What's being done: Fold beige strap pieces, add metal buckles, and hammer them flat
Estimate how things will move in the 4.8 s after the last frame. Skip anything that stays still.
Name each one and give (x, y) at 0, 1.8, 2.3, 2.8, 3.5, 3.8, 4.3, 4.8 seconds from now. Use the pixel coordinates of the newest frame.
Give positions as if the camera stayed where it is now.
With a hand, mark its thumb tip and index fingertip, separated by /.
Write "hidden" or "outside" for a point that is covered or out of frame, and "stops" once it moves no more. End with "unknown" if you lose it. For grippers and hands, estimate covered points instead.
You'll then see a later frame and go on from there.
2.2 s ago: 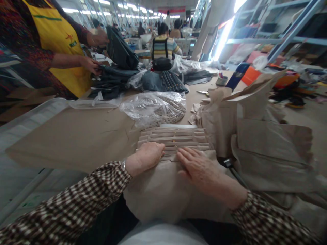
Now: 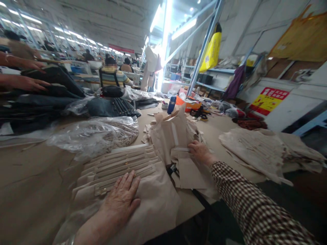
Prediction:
beige fabric panel with zipper: (190, 169) outside (122, 224) (134, 212) stops
beige fabric panel with zipper: (171, 133) (171, 133) (171, 133) (171, 133) (183, 129) (164, 147) (110, 231) outside
left hand: (133, 198)/(139, 180) outside (125, 183)/(118, 189) (129, 200)/(139, 189) (139, 183)/(144, 172) (163, 165)/(160, 146) (144, 188)/(147, 177) (108, 235)/outside

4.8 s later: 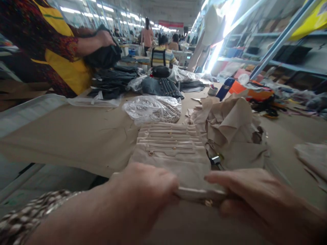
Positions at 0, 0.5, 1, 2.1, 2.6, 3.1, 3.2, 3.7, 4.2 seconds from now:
beige fabric panel with zipper: (197, 219) (175, 181) (169, 159) stops
beige fabric panel with zipper: (232, 124) (232, 124) (241, 126) (259, 147) (313, 165) (235, 160) (253, 163) (220, 218) (197, 220)
left hand: (171, 189)/(165, 198) (165, 151)/(160, 153) (168, 164)/(177, 160) (258, 171)/(245, 163) (277, 183)/(266, 175) (235, 154)/(228, 154) (253, 157)/(247, 153) (245, 185)/(248, 152) (165, 176)/(157, 186)

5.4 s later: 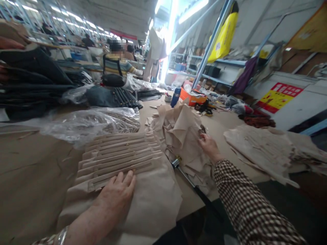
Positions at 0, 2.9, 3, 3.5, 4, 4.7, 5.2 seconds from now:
beige fabric panel with zipper: (197, 146) outside outside (121, 221) (127, 221) stops
beige fabric panel with zipper: hidden (146, 157) (146, 157) (146, 157) (140, 151) (159, 150) (174, 184)
left hand: (125, 188)/(135, 177) outside (109, 224)/(103, 233) (118, 179)/(113, 181) (125, 192)/(131, 188) (122, 191)/(131, 185) (122, 191)/(132, 184)
right hand: (198, 140)/(198, 135) (174, 222)/(182, 222) (155, 205)/(164, 211) (144, 170)/(148, 171) (149, 154)/(150, 153) (189, 134)/(186, 132) (203, 167)/(198, 168)

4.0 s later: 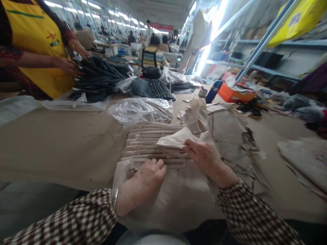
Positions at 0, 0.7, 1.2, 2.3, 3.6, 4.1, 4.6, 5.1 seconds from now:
beige fabric panel with zipper: (184, 140) (205, 144) (211, 183) outside hidden hidden outside (165, 214)
left hand: (160, 174)/(164, 172) (158, 172)/(164, 170) (157, 172)/(164, 169) (169, 167)/(170, 168) (182, 241)/outside (149, 230)/(160, 241) (149, 176)/(142, 183) (154, 170)/(152, 170)
right hand: (185, 146)/(185, 145) (240, 134)/(233, 131) (246, 175)/(238, 175) outside/(279, 143) (193, 221)/(181, 218) (196, 227)/(205, 227) (190, 171)/(194, 177) (183, 166)/(188, 168)

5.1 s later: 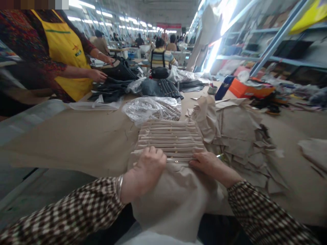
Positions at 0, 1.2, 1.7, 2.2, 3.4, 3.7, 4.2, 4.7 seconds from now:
beige fabric panel with zipper: (174, 194) (179, 199) (179, 199) (179, 199) (179, 199) hidden hidden hidden
beige fabric panel with zipper: (238, 122) (248, 117) (244, 157) (250, 141) outside hidden (173, 204) (183, 187)
left hand: (163, 163)/(161, 163) (178, 172)/(185, 167) (220, 146)/(225, 142) (210, 134)/(205, 136) (205, 185)/(199, 175) (183, 240)/(179, 241) (162, 164)/(156, 168) (169, 168)/(173, 166)
right hand: (191, 162)/(195, 164) (270, 106)/(257, 108) unknown

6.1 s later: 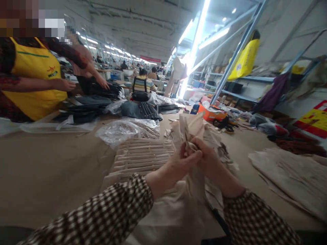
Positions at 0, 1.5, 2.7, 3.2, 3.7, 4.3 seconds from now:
beige fabric panel with zipper: (194, 153) hidden outside (152, 244) (158, 234) (166, 218)

